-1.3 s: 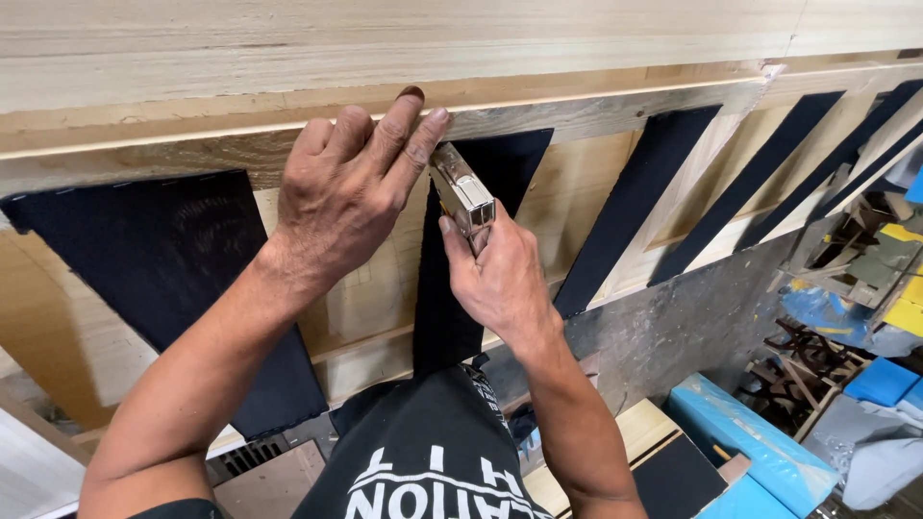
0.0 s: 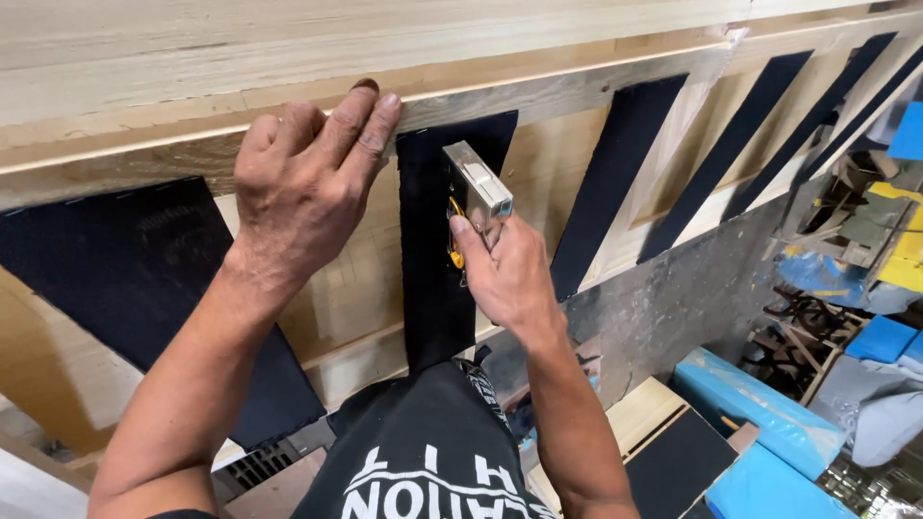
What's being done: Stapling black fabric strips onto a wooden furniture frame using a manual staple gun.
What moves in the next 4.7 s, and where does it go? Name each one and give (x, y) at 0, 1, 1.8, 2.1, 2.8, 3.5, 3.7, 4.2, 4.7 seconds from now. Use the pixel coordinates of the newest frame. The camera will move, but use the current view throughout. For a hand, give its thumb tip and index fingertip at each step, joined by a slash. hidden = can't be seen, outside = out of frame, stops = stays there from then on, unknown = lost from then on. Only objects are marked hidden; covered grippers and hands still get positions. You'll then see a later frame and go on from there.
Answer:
metal staple gun: (475, 199) (495, 165) (512, 171) (558, 289) (687, 267) (703, 220) (712, 264) stops
black fabric strip: (433, 252) (433, 252) (433, 252) (433, 252) (433, 252) (433, 252) (440, 259) (480, 339) (500, 361)
left hand: (377, 108)/(391, 100) (380, 105)/(396, 100) (401, 118)/(400, 103) (409, 143)/(409, 111) outside (396, 341)/(375, 335) (413, 309)/(377, 296) (461, 375)/(456, 366) (491, 398)/(487, 406)
right hand: (458, 222)/(475, 254) (476, 189)/(480, 203) (491, 186)/(517, 238) (543, 298)/(564, 323) (677, 251)/(677, 249) (714, 207)/(719, 207) (675, 269)/(668, 264) (503, 418)/(495, 417) (493, 402)/(490, 393)

